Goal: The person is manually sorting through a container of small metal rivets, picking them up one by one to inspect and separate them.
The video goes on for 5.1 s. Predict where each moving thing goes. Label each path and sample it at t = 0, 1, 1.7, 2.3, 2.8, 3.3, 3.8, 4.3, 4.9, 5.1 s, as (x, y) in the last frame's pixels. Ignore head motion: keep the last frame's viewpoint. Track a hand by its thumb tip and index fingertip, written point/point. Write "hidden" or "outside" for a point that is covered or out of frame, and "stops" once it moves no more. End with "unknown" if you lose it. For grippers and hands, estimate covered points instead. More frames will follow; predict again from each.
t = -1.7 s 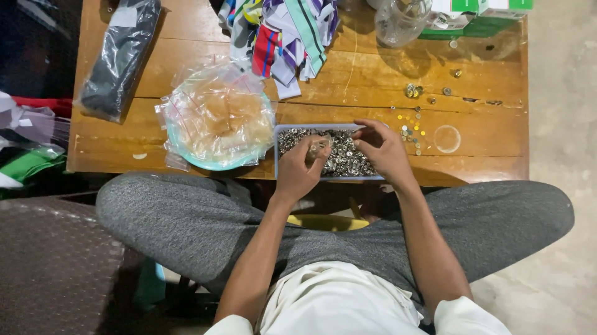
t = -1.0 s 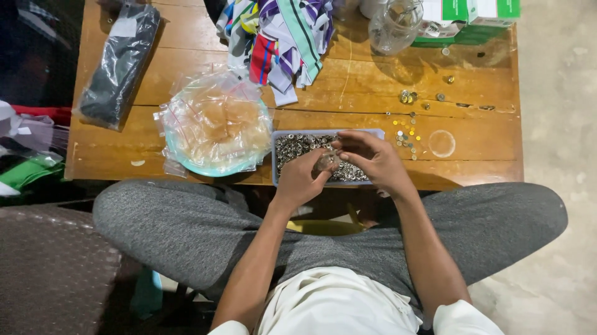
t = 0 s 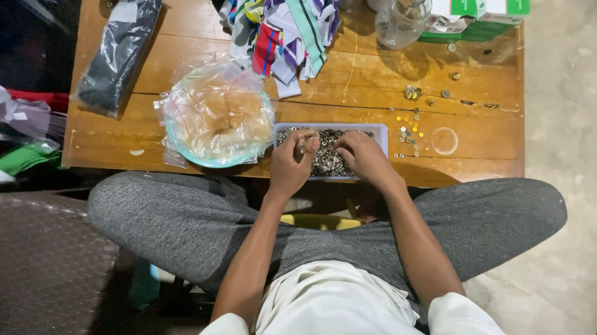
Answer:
small clear plastic bag of rivets: (307, 144) (328, 152) (308, 139) (306, 138) (313, 140) (310, 140) (316, 143) (316, 143) (305, 140) (300, 141)
left hand: (316, 140)/(314, 136) (337, 162)/(334, 147) (324, 146)/(314, 129) (312, 140)/(309, 132) (321, 145)/(317, 135) (316, 143)/(314, 136) (327, 150)/(320, 140) (326, 148)/(322, 143) (315, 140)/(315, 135) (311, 140)/(309, 135)
right hand: (339, 152)/(335, 148) (341, 146)/(336, 141) (328, 158)/(324, 150) (330, 156)/(332, 151) (350, 147)/(350, 135) (349, 146)/(344, 137) (352, 136)/(355, 125) (355, 134)/(350, 126) (326, 152)/(331, 148) (332, 149)/(334, 145)

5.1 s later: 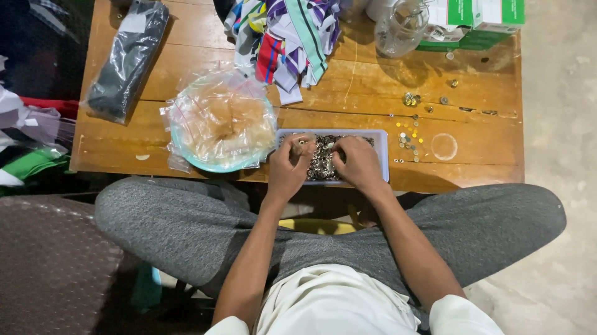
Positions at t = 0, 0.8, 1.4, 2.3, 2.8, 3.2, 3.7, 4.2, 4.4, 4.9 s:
small clear plastic bag of rivets: (301, 146) (295, 143) (297, 144) (330, 157) (329, 146) (316, 143) (313, 141) (317, 141) (309, 138) (304, 139)
left hand: (312, 145)/(311, 140) (303, 143)/(301, 139) (307, 145)/(305, 139) (336, 167)/(334, 153) (337, 160)/(335, 139) (328, 150)/(319, 134) (331, 150)/(318, 127) (334, 156)/(317, 131) (322, 146)/(310, 130) (314, 146)/(305, 133)
right hand: (333, 155)/(335, 150) (331, 156)/(326, 151) (333, 155)/(331, 145) (341, 154)/(333, 148) (375, 137)/(369, 127) (350, 153)/(351, 135) (345, 158)/(340, 147) (359, 149)/(354, 138) (354, 150)/(349, 141) (337, 158)/(334, 151)

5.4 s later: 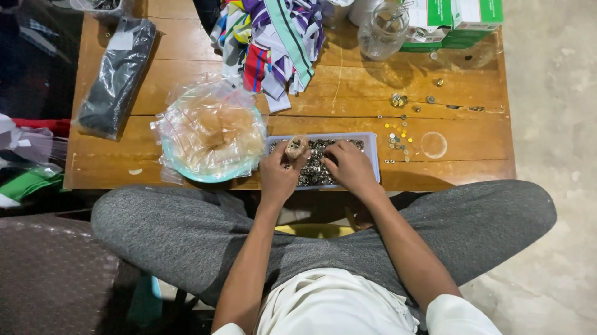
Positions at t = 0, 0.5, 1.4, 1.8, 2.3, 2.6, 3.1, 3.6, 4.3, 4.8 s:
small clear plastic bag of rivets: (296, 148) (295, 148) (313, 168) (316, 173) (314, 170) (316, 172) (315, 172) (317, 172) (311, 169) (314, 168)
left hand: (309, 151)/(299, 146) (304, 150)/(299, 140) (329, 168)/(327, 158) (329, 172)/(329, 166) (326, 170)/(324, 161) (329, 172)/(327, 164) (323, 171)/(326, 163) (324, 172)/(325, 164) (323, 168)/(322, 166) (327, 168)/(324, 163)
right hand: (324, 162)/(325, 153) (338, 156)/(337, 148) (332, 164)/(323, 160) (332, 169)/(324, 165) (326, 165)/(321, 161) (327, 167)/(327, 163) (326, 166)/(324, 167) (328, 163)/(324, 165) (325, 163)/(321, 161) (332, 164)/(329, 159)

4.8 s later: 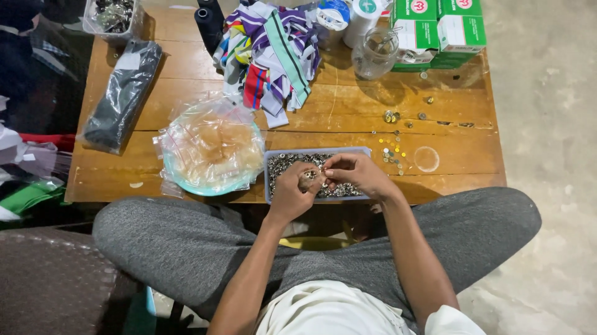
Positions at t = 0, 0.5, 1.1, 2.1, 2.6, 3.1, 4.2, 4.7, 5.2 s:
small clear plastic bag of rivets: (311, 178) (312, 178) (303, 164) (298, 160) (300, 163) (298, 168) (291, 166) stops
left hand: (323, 178)/(320, 174) (330, 181)/(320, 181) (316, 168)/(312, 149) (311, 162)/(307, 146) (310, 169)/(306, 152) (312, 172)/(306, 154) (303, 168)/(298, 156) stops
right hand: (327, 175)/(325, 169) (322, 176)/(310, 165) (347, 167)/(346, 155) (337, 169)/(332, 158) (345, 169)/(330, 163) (346, 171)/(339, 162) (361, 163)/(348, 155) (337, 169)/(328, 157) (345, 179)/(336, 170)

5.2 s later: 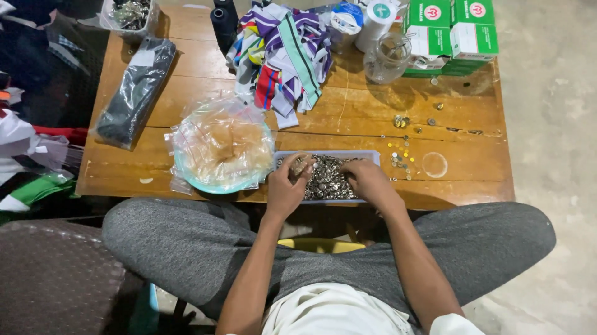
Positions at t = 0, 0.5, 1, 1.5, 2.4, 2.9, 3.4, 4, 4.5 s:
small clear plastic bag of rivets: (300, 167) (299, 168) (301, 168) (308, 171) (312, 166) (311, 166) (311, 166) (314, 168) (326, 174)
left hand: (309, 169)/(306, 158) (314, 168)/(307, 162) (314, 168)/(308, 162) (319, 170)/(316, 165) (325, 168)/(320, 160) (322, 165)/(318, 162) (322, 166)/(319, 162) (328, 170)/(322, 163) (339, 183)/(329, 176)
right hand: (351, 181)/(343, 171) (351, 179)/(345, 171) (347, 176)/(345, 164) (340, 184)/(336, 169) (349, 181)/(333, 169) (348, 174)/(343, 166) (338, 181)/(337, 175) (344, 172)/(344, 165) (347, 174)/(338, 164)

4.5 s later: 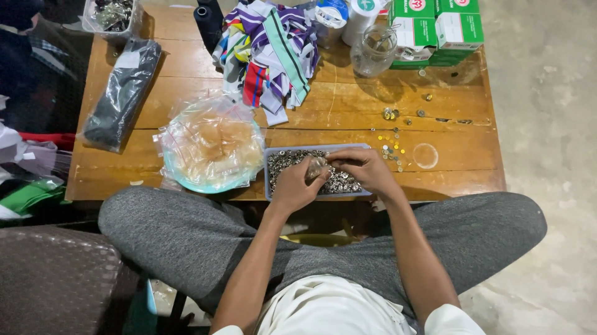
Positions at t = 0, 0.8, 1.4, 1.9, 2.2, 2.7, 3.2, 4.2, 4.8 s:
left hand: (329, 176)/(319, 170) (322, 164)/(316, 161) stops
right hand: (336, 167)/(328, 156) (341, 180)/(339, 175) (340, 170)/(342, 165) (336, 172)/(340, 167) (338, 181)/(336, 178) (340, 171)/(338, 164) (341, 169)/(340, 160) (342, 180)/(340, 175) (341, 182)/(342, 178)

